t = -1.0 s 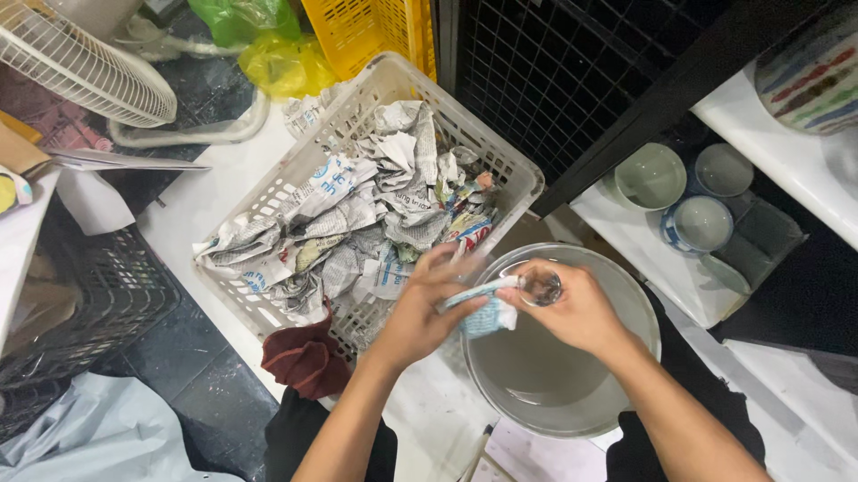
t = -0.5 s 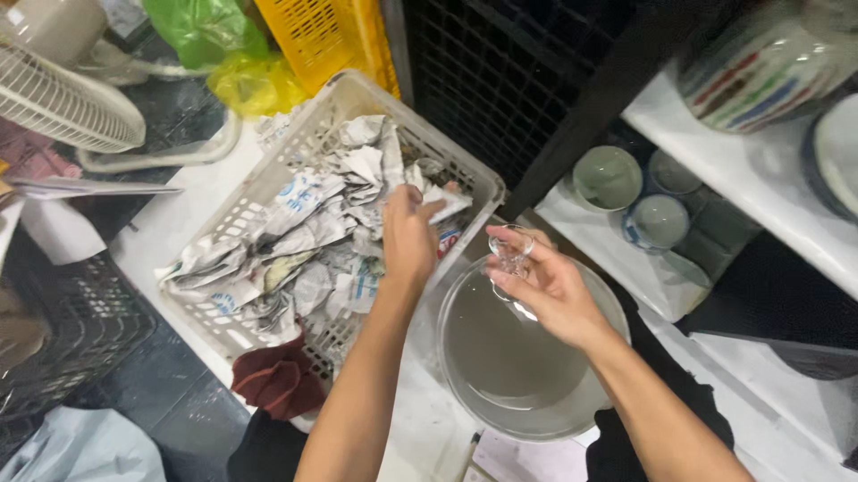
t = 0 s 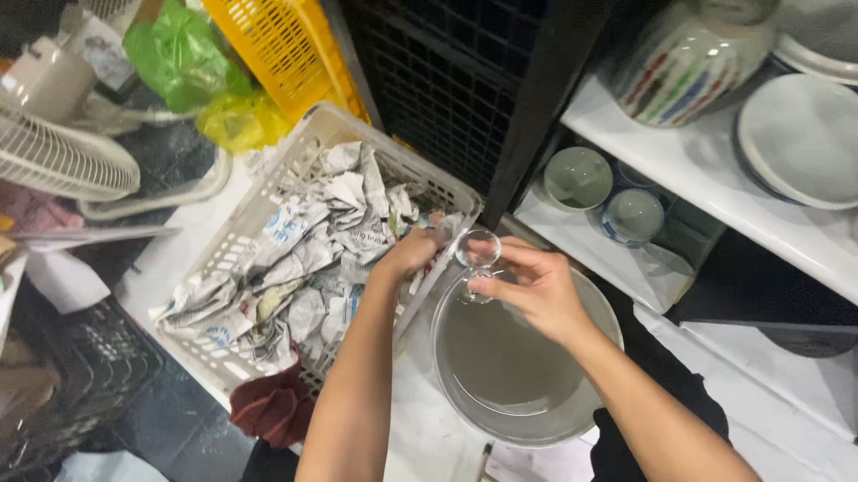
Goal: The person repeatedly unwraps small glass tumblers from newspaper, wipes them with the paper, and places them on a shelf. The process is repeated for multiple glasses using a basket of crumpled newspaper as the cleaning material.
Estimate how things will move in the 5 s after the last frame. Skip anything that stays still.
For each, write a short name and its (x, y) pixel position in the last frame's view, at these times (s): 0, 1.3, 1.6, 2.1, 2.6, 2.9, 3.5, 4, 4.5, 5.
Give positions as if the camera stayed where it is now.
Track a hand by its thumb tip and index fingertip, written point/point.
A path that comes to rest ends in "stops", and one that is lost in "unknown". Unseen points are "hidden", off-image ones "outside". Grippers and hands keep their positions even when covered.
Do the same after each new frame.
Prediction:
small clear stemmed glass: (477, 264) outside outside outside hidden hidden hidden hidden hidden hidden
newspaper-wrapped bundle with blue lettering: hidden hidden hidden hidden hidden hidden (326, 299) (336, 301) (355, 307) (441, 302)
left hand: (445, 240)/(450, 244) outside outside outside (571, 365)/(587, 321) (376, 316)/(375, 280) (303, 297)/(309, 286) (315, 304)/(314, 290) (356, 339)/(362, 287) (425, 321)/(426, 290)
right hand: (477, 288)/(473, 246) outside outside outside (805, 353)/(827, 365) (451, 304)/(455, 290) (369, 344)/(362, 339) (370, 347)/(334, 336) (362, 312)/(354, 294) (459, 294)/(450, 286)

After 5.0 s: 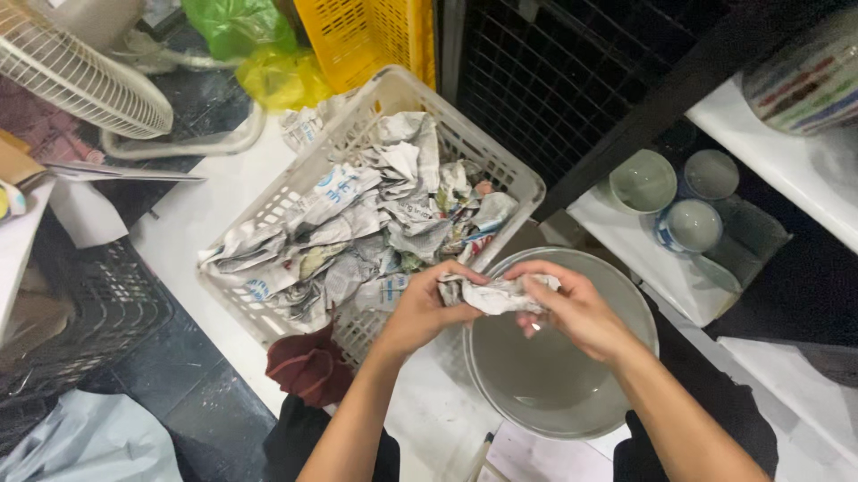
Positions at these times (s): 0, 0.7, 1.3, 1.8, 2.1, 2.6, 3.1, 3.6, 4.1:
newspaper-wrapped bundle with blue lettering: (499, 295) (516, 287) (502, 267) (503, 262) (501, 274) (499, 264) (484, 295) (510, 257) (511, 264)
left hand: (481, 313)/(483, 280) (497, 328)/(495, 244) (465, 270)/(473, 272) (484, 289)/(483, 279) (480, 294)/(482, 272) (480, 285)/(483, 270) (472, 296)/(482, 278) (484, 295)/(481, 287) (486, 315)/(480, 255)
right hand: (520, 289)/(507, 279) (535, 250)/(520, 257) (509, 307)/(502, 271) (510, 300)/(511, 253) (510, 284)/(503, 268) (506, 300)/(501, 265) (511, 291)/(504, 274) (525, 260)/(515, 259) (525, 259)/(518, 251)

